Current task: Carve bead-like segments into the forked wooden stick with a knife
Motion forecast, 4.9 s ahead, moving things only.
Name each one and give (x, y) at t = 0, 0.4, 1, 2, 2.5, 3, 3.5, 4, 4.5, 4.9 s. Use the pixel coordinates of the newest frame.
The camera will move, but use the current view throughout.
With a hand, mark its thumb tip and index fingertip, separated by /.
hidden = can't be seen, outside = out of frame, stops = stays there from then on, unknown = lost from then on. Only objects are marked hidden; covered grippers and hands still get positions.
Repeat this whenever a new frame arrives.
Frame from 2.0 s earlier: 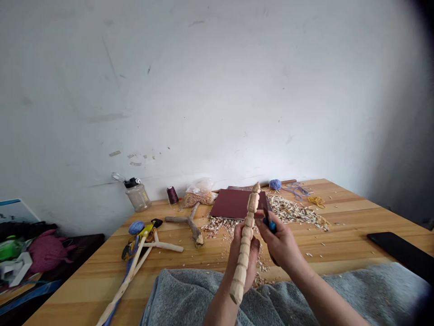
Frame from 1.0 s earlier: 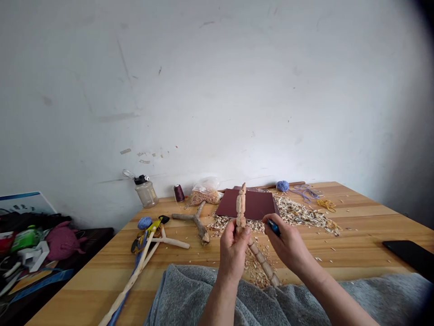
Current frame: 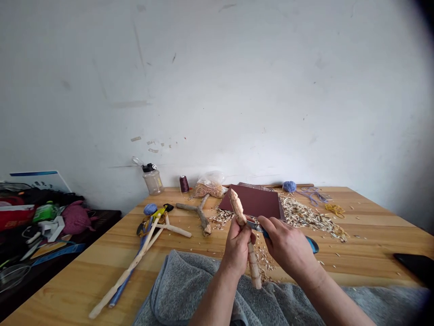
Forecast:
carved forked wooden stick: (246, 232) (248, 235) (248, 237) (247, 238) (247, 238) (248, 238) (251, 239) (246, 235) (250, 237) (250, 236)
left hand: (250, 223)/(250, 221) (254, 228)/(253, 225) (255, 232)/(252, 230) (251, 232)/(254, 226) (251, 234)/(253, 231) (255, 237)/(257, 231) (258, 247)/(261, 245) (254, 230)/(253, 229) (257, 230)/(257, 233) (255, 231)/(257, 230)
right hand: (268, 232)/(259, 223) (268, 234)/(257, 225) (266, 233)/(258, 227) (268, 234)/(257, 228) (266, 233)/(257, 228) (269, 230)/(258, 226) (271, 228)/(261, 226) (270, 224)/(266, 222) (270, 234)/(263, 231) (270, 233)/(261, 230)

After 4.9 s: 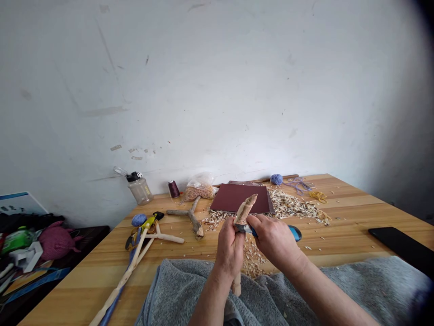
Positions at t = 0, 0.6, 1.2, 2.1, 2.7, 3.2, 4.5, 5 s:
blue and black utility knife: (267, 231) (268, 226) (266, 230) (266, 233) (267, 231) (270, 230) (271, 220) (271, 233)
left hand: (243, 229)/(245, 227) (249, 241)/(250, 240) (241, 228)/(240, 222) (242, 231)/(244, 226) (244, 235)/(244, 228) (245, 242)/(247, 235) (242, 222)/(243, 216) (243, 229)/(245, 231)
right hand: (259, 228)/(251, 226) (258, 225)/(249, 223) (257, 228)/(251, 224) (255, 229)/(249, 227) (256, 228)/(250, 226) (261, 224)/(251, 222) (260, 218)/(258, 219) (261, 228)/(254, 227)

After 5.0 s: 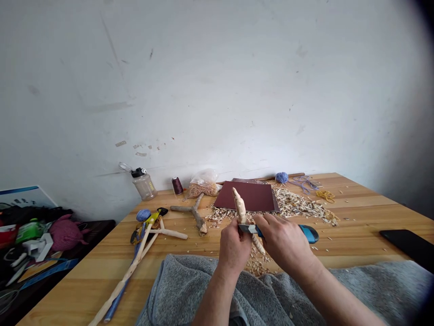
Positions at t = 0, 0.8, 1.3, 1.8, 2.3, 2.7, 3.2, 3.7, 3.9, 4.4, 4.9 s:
blue and black utility knife: (277, 232) (277, 233) (274, 230) (273, 228) (275, 222) (274, 231) (275, 233) (274, 233) (274, 232) stops
left hand: (247, 227)/(250, 229) (247, 227)/(249, 228) (245, 228)/(247, 231) (247, 233)/(245, 242) (246, 224)/(244, 232) (244, 226)/(246, 229) (245, 227)/(247, 229) (245, 226)/(247, 229) (247, 226)/(248, 230) (246, 229)/(248, 231) (247, 232)/(246, 238)
right hand: (266, 227)/(259, 226) (265, 227)/(259, 226) (265, 225)/(257, 223) (266, 225)/(257, 223) (267, 219)/(259, 215) (265, 228)/(256, 225) (264, 228)/(257, 226) (264, 229)/(257, 226) (265, 228)/(258, 226) (265, 227)/(257, 225) (265, 225)/(256, 222)

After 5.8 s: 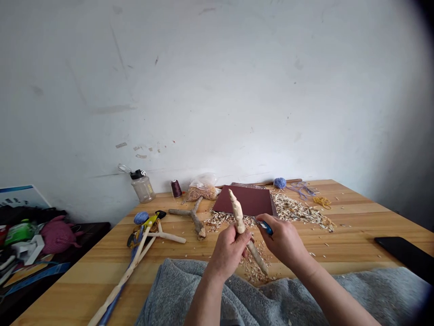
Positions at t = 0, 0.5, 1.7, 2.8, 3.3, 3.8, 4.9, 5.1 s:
blue and black utility knife: (271, 231) (272, 236) (274, 237) (272, 231) (277, 235) stops
left hand: (250, 230)/(249, 238) (246, 231)/(245, 236) (248, 233)/(247, 240) (238, 223)/(244, 229) (244, 224)/(250, 223) (252, 229)/(253, 229) (250, 231)/(252, 237) (247, 232)/(249, 236)
right hand: (262, 227)/(256, 223) (265, 233)/(255, 229) (266, 236)/(256, 233) (267, 228)/(258, 222) (263, 232)/(257, 225) (269, 232)/(260, 227) stops

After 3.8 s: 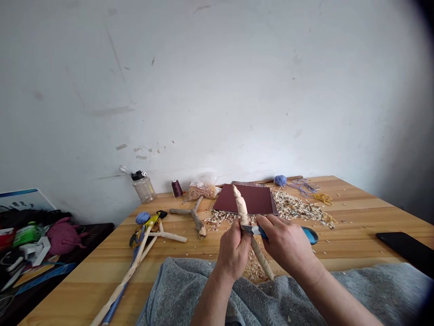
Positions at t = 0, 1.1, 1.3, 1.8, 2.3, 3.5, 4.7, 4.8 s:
left hand: (250, 227)/(252, 228) (249, 230)/(251, 235) (246, 230)/(248, 234) (244, 230)/(244, 234) (244, 229)/(243, 233) (248, 229)/(247, 234) (243, 227)/(243, 224) (244, 227)/(243, 224)

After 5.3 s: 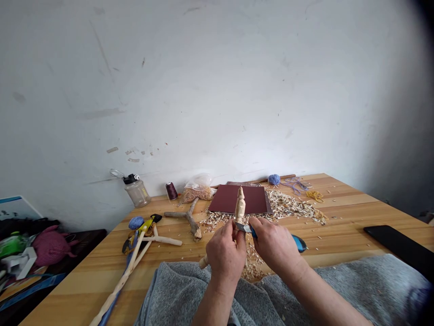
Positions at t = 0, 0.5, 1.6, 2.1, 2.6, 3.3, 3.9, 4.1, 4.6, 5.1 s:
left hand: (238, 229)/(237, 224) (242, 230)/(241, 236) (240, 229)/(242, 231) (242, 229)/(243, 232) (242, 228)/(246, 239) (240, 226)/(246, 228) (243, 227)/(245, 227) (243, 228)/(243, 225) (242, 229)/(242, 225) (241, 229)/(242, 233)

